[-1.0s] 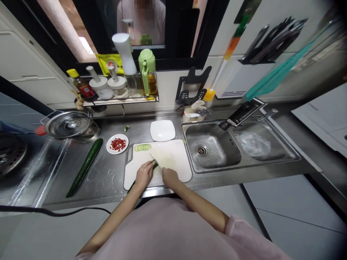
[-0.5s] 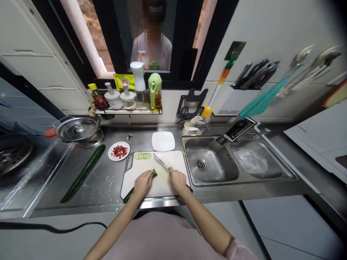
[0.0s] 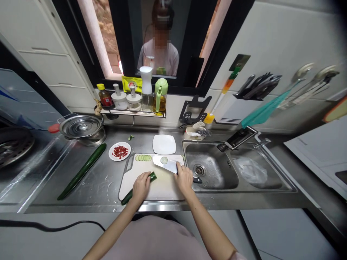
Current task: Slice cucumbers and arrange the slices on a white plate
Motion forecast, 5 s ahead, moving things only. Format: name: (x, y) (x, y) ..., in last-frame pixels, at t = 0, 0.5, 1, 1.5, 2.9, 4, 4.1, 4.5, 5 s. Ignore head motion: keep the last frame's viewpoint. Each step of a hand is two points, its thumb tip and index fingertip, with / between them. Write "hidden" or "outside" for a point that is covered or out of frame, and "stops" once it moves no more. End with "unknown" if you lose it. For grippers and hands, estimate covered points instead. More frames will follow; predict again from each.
kitchen knife with black handle: (172, 168) (174, 176) (178, 177) (181, 177) (176, 171) (160, 181) stops
round cucumber slice: (164, 160) (164, 170) (167, 168) (153, 158) stops
left hand: (149, 177)/(151, 173) (162, 167)/(163, 164) (164, 166)/(165, 166) (152, 157)/(152, 157) (141, 167)/(142, 165) (150, 178)/(153, 174) stops
right hand: (176, 173)/(178, 163) (179, 180)/(177, 169) (183, 181)/(181, 171) (187, 182)/(186, 172) (181, 178)/(180, 175) (165, 189)/(164, 188) (164, 189)/(163, 189) stops

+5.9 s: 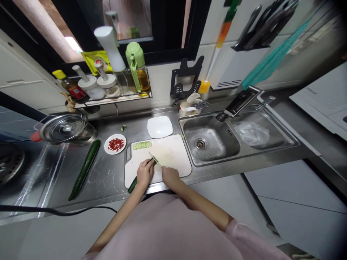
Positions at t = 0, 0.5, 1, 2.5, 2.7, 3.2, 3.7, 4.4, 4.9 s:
kitchen knife with black handle: (159, 164) (160, 164) (160, 164) (172, 152) (174, 149) (176, 154) (183, 157) stops
round cucumber slice: hidden hidden hidden (163, 147) (164, 144) (163, 151) (161, 149) (152, 144) (151, 144)
left hand: (152, 164)/(155, 160) (152, 164)/(154, 160) (152, 164)/(155, 160) (151, 164)/(152, 158) (151, 160)/(150, 155) (160, 149)/(162, 147) (158, 148)/(160, 147) (149, 143)/(150, 142) (148, 141)/(148, 142)
right hand: (166, 172)/(164, 172) (166, 172)/(164, 171) (166, 171)/(164, 170) (179, 157)/(177, 147) (180, 155)/(179, 144) (182, 157)/(177, 147) (191, 162)/(187, 153) stops

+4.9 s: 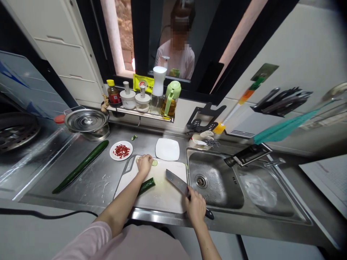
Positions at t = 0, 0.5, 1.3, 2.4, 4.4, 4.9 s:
kitchen knife with black handle: (184, 188) (184, 178) (159, 188) (156, 190) (156, 187) (155, 184)
partly cut cucumber: (142, 188) (142, 188) (135, 196) stops
left hand: (152, 159)/(151, 160) (146, 170)/(146, 168) (148, 184)/(152, 181) stops
right hand: (189, 197)/(189, 187) (184, 186)/(183, 185) (163, 198)/(162, 198) (161, 202)/(159, 201) (159, 201)/(157, 198) (158, 199)/(156, 196)

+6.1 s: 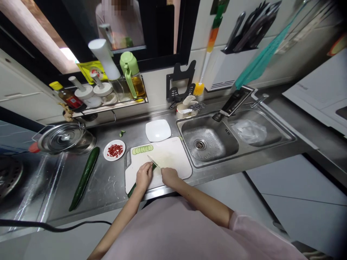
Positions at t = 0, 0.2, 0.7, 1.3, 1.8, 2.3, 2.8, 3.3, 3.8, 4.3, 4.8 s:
kitchen knife with black handle: (157, 165) (157, 165) (158, 164) (167, 161) (170, 160) (172, 163) (175, 164) (179, 162) (180, 161) stops
partly cut cucumber: (140, 181) (140, 180) (140, 179) (139, 183) (141, 179) (141, 179) (141, 179) (141, 179) (141, 179) (138, 182) (122, 176)
round cucumber slice: hidden hidden hidden (159, 156) (161, 155) (161, 160) (162, 154) (153, 146) stops
left hand: (151, 166)/(154, 164) (151, 166)/(154, 164) (151, 166)/(154, 163) (151, 167)/(151, 162) (147, 164)/(145, 159) (164, 162)/(161, 157) (158, 155)/(159, 154) (149, 146)/(151, 144) (148, 147)/(148, 146) (150, 176)/(147, 166) (133, 168)/(128, 163)

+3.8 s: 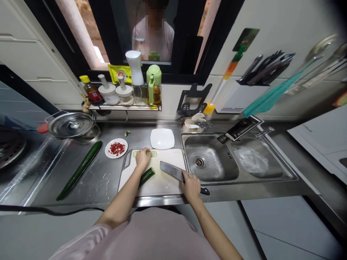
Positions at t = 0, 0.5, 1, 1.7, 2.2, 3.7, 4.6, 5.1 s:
kitchen knife with black handle: (178, 174) (181, 173) (179, 172) (179, 171) (178, 171) (183, 177) (161, 178) (159, 177)
partly cut cucumber: (143, 180) (135, 186) (120, 177) (119, 170) stops
round cucumber slice: (154, 154) (154, 154) (154, 154) (154, 154) (154, 154) (155, 153) (146, 169) (146, 169)
left hand: (150, 153)/(150, 152) (145, 182)/(145, 172) (130, 171)/(126, 165) (130, 163)/(122, 158) (142, 159)/(140, 156) (155, 155)/(157, 155) (142, 170)/(142, 168) (142, 169)/(141, 168)
right hand: (184, 181)/(184, 171) (185, 179)/(186, 170) (181, 178)/(183, 170) (181, 178)/(183, 171) (181, 178)/(184, 171) (186, 184)/(189, 177) (166, 181)/(167, 183) (164, 181)/(165, 182)

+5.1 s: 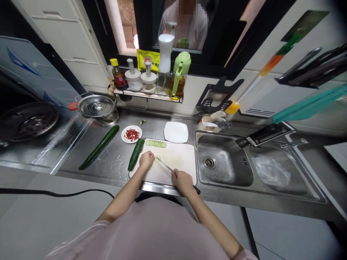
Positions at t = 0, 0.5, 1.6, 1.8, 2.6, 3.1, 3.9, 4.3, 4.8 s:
kitchen knife with black handle: (169, 168) (168, 167) (178, 179) (180, 177) (181, 174) (184, 170) (189, 173) (184, 172) (175, 177)
round cucumber slice: hidden hidden hidden hidden hidden hidden (165, 146) (163, 156) (160, 163)
left hand: (153, 157)/(153, 157) (153, 157)/(153, 157) (154, 159)/(155, 157) (152, 156)/(154, 155) (145, 148)/(147, 147) (156, 147)/(156, 146) (162, 144)/(164, 144) (160, 154)/(160, 153) (155, 161)/(157, 160)
right hand: (174, 172)/(175, 174) (176, 174)/(173, 173) (182, 184)/(182, 185) (183, 183)/(184, 185) (185, 179)/(185, 181) (187, 176)/(188, 178) (193, 178)/(192, 181) (188, 177)/(188, 179) (179, 181)/(179, 183)

